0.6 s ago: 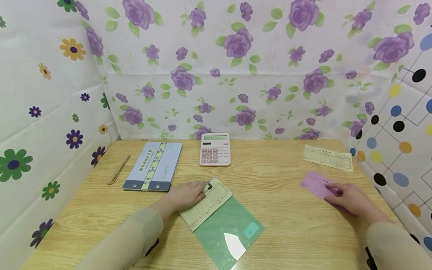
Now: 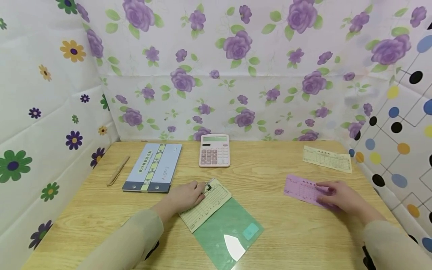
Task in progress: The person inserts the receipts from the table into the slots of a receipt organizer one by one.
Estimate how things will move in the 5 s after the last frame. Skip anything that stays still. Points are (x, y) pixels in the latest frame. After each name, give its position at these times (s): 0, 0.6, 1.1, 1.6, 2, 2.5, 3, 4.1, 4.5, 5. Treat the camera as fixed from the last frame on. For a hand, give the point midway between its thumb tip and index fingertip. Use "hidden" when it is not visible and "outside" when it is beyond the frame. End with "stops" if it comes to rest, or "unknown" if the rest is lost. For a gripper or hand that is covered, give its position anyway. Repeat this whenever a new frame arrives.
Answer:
pink receipt: (311, 192) (313, 192) (314, 191) (308, 190) (302, 184) (278, 181) (251, 192) (212, 210) (207, 212) (205, 210)
right hand: (310, 191) (321, 194) (321, 192) (319, 187) (313, 178) (291, 172) (262, 179) (222, 191) (217, 198) (215, 195)

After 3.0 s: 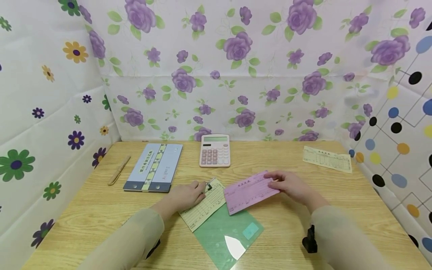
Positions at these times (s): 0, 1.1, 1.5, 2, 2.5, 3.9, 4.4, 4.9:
pink receipt: (251, 192) (212, 209) (207, 212) (205, 209) (202, 207) (206, 206) stops
pale yellow receipt: (327, 159) (327, 159) (327, 159) (327, 159) (327, 159) (327, 159) (326, 159) (315, 161)
right hand: (262, 179) (223, 191) (218, 197) (215, 195) (213, 192) (294, 166) (315, 165) (306, 168)

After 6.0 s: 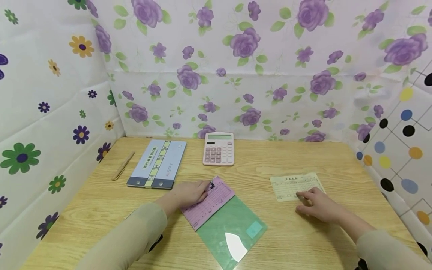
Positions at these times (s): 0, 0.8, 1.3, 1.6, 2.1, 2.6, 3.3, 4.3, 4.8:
pale yellow receipt: (297, 187) (296, 187) (297, 186) (298, 187) (296, 185) (281, 179) (244, 191) (211, 213) (209, 210)
right hand: (292, 198) (304, 182) (306, 182) (306, 182) (305, 179) (293, 170) (254, 176) (219, 194) (219, 194)

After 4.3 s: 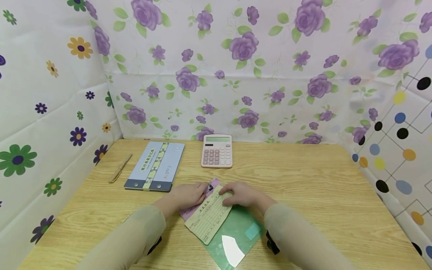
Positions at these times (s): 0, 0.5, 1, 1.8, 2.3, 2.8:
green clipboard receipt organizer: (221, 226) (220, 225) (221, 226) (223, 227) (229, 225) (242, 221)
pale yellow receipt: (210, 214) (208, 212) (204, 209) (205, 208) (215, 205) (229, 198)
right hand: (218, 196) (218, 196) (215, 193) (216, 192) (227, 192) (243, 190)

